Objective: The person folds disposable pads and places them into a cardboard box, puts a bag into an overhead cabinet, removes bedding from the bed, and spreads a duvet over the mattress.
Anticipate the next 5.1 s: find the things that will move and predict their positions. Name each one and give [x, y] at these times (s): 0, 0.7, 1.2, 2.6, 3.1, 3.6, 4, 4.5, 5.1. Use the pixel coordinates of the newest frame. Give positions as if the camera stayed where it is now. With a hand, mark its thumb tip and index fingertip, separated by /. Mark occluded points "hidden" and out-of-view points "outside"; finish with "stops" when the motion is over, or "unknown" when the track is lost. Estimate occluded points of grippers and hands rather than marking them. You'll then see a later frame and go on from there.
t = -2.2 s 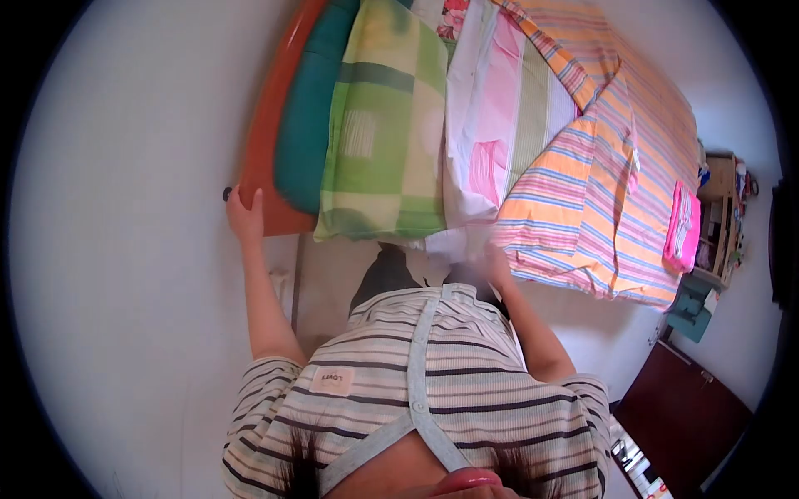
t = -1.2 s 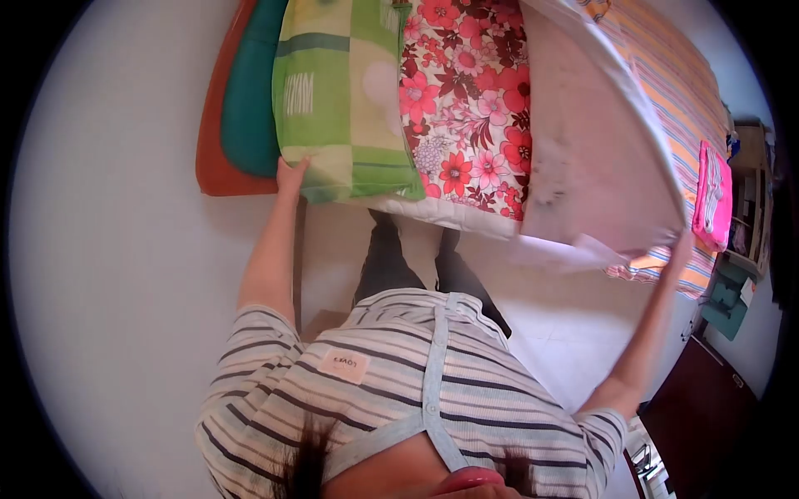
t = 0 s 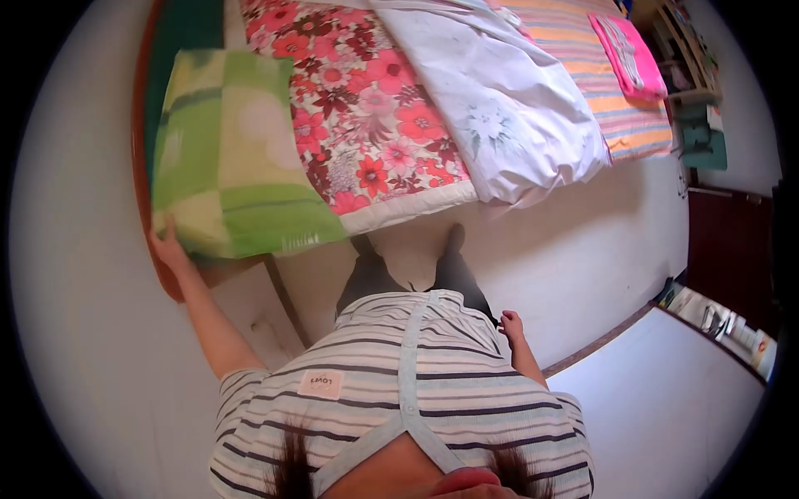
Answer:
green checked pillow: [235, 156] [261, 147] stops
pink, green and white striped duvet cover: hidden outside outside [568, 136] [468, 123] [431, 100] stops
white sheet with flower print: [506, 106] [506, 106] [506, 106] [496, 106] [427, 240] hidden hidden hidden hidden
left hand: [169, 213]/[158, 214] [364, 218]/[354, 214] [488, 164]/[481, 158] [568, 155]/[555, 154] [421, 162]/[408, 158] [431, 183]/[414, 174] [509, 130]/[498, 117] [549, 137]/[541, 119] [547, 141]/[535, 123]
right hand: [500, 313]/[501, 307] [589, 234]/[587, 231] [572, 306]/[570, 307] [575, 157]/[570, 154] [593, 127]/[592, 128] [567, 69]/[567, 68] [619, 136]/[619, 136] [647, 94]/[643, 101] [647, 101]/[642, 103]

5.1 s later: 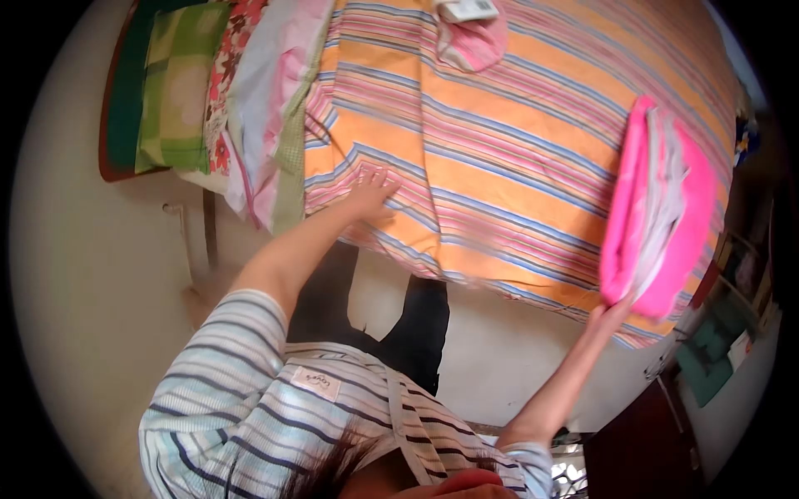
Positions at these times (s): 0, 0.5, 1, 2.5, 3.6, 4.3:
folded bright pink blanket: [657, 206] [277, 321] [136, 106] [169, 100] stops
small blue and white plastic pack: [468, 11] [468, 11] [468, 11] [442, 165] [491, 481] [533, 480]
left hand: [391, 210]/[399, 177] [287, 214]/[336, 223] [107, 137]/[115, 131] [322, 143]/[316, 122] [505, 481]/[496, 471] [638, 322]/[634, 323]
right hand: [636, 283]/[632, 275] [298, 387]/[320, 368] [166, 245]/[160, 227] [439, 186]/[432, 173] [488, 476]/[496, 464] [521, 479]/[519, 475]

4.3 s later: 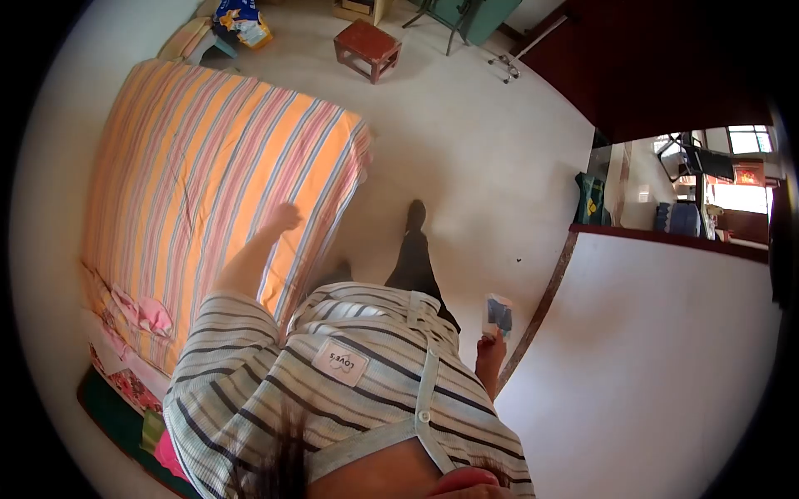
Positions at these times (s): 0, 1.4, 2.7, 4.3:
small blue and white plastic pack: [498, 317] outside outside hidden
left hand: [294, 204]/[297, 208] [375, 81]/[376, 85] [320, 147]/[318, 153] [269, 48]/[280, 48]
right hand: [500, 328]/[497, 327] outside [423, 6]/[424, 6] [189, 27]/[191, 27]

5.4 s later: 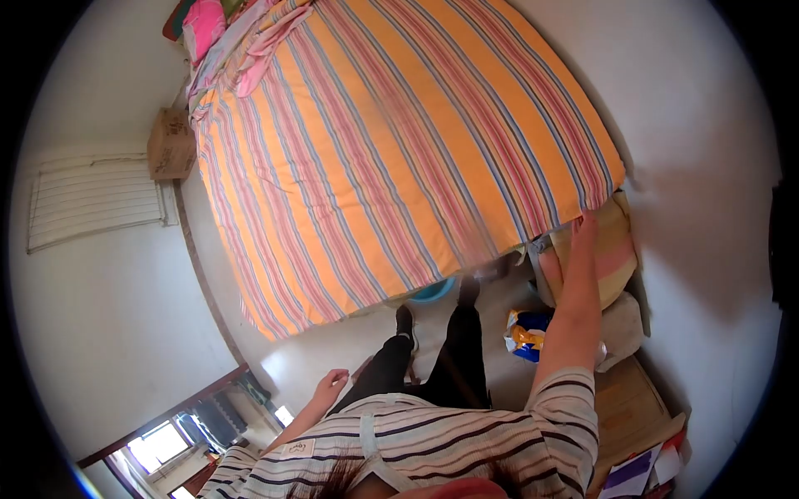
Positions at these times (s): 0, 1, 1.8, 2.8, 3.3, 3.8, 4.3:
orange striped bed sheet: [393, 156] [275, 222] [204, 288] [208, 292] [202, 325] [207, 337] [223, 304]
small pink and white towel: [255, 67] [255, 67] [255, 67] [255, 67] [255, 67] [255, 67] [246, 258]
left hand: [346, 377]/[346, 371] [315, 327]/[310, 309] [284, 400]/[295, 391] [277, 401]/[282, 394] [246, 394]/[221, 372] [252, 406]/[247, 401] [233, 412]/[229, 406]
right hand: [583, 207]/[583, 206] [354, 391]/[353, 390] [223, 288]/[227, 276] [271, 314]/[281, 300] [254, 376]/[247, 370] [237, 309]/[229, 292] [267, 251]/[272, 245]

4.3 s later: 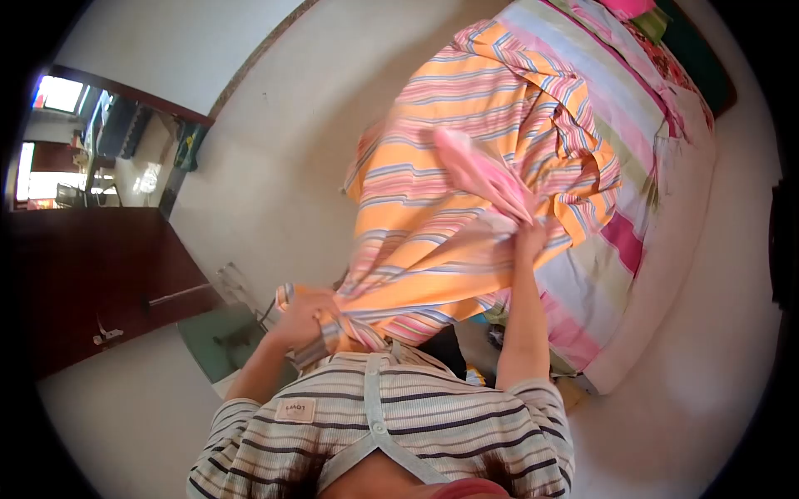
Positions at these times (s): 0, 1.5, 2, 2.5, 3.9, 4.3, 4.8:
orange striped bed sheet: [462, 200] hidden hidden [229, 71] [394, 35] [407, 53] [401, 149]
small pink and white towel: [482, 172] hidden hidden [171, 35] hidden hidden hidden

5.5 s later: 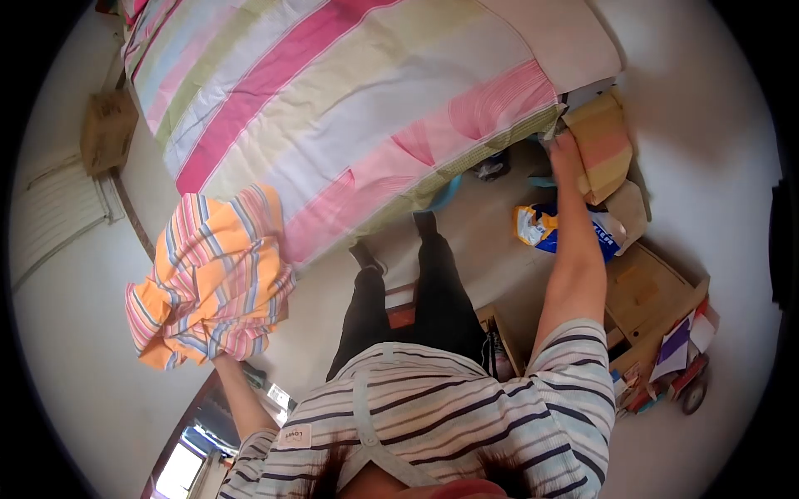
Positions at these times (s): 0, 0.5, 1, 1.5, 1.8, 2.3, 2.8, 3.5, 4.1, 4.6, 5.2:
pink, green and white striped duvet cover: [343, 112] [349, 105] [218, 83] [203, 112] [188, 171] [252, 105] [246, 102] [236, 121] [413, 104] [382, 111] [219, 141]
orange striped bed sheet: [212, 281] [179, 263] [270, 164] [292, 175] stops
left hand: [207, 308]/[197, 300] [151, 287]/[143, 279] [288, 174]/[300, 165] [313, 316]/[312, 312] [278, 315]/[282, 307] [265, 283]/[269, 277] [263, 284]/[263, 279] [307, 260]/[337, 251] [308, 263]/[308, 259] [317, 259]/[320, 254] [249, 309]/[247, 304]
right hand: [551, 135]/[564, 126] [547, 120]/[548, 119] [289, 342]/[267, 326] [377, 229]/[385, 205] [229, 346]/[220, 337] [260, 319]/[260, 308] [324, 286]/[320, 264] [281, 280]/[285, 247] [410, 277]/[416, 237] [356, 360]/[370, 302] [263, 313]/[238, 300]

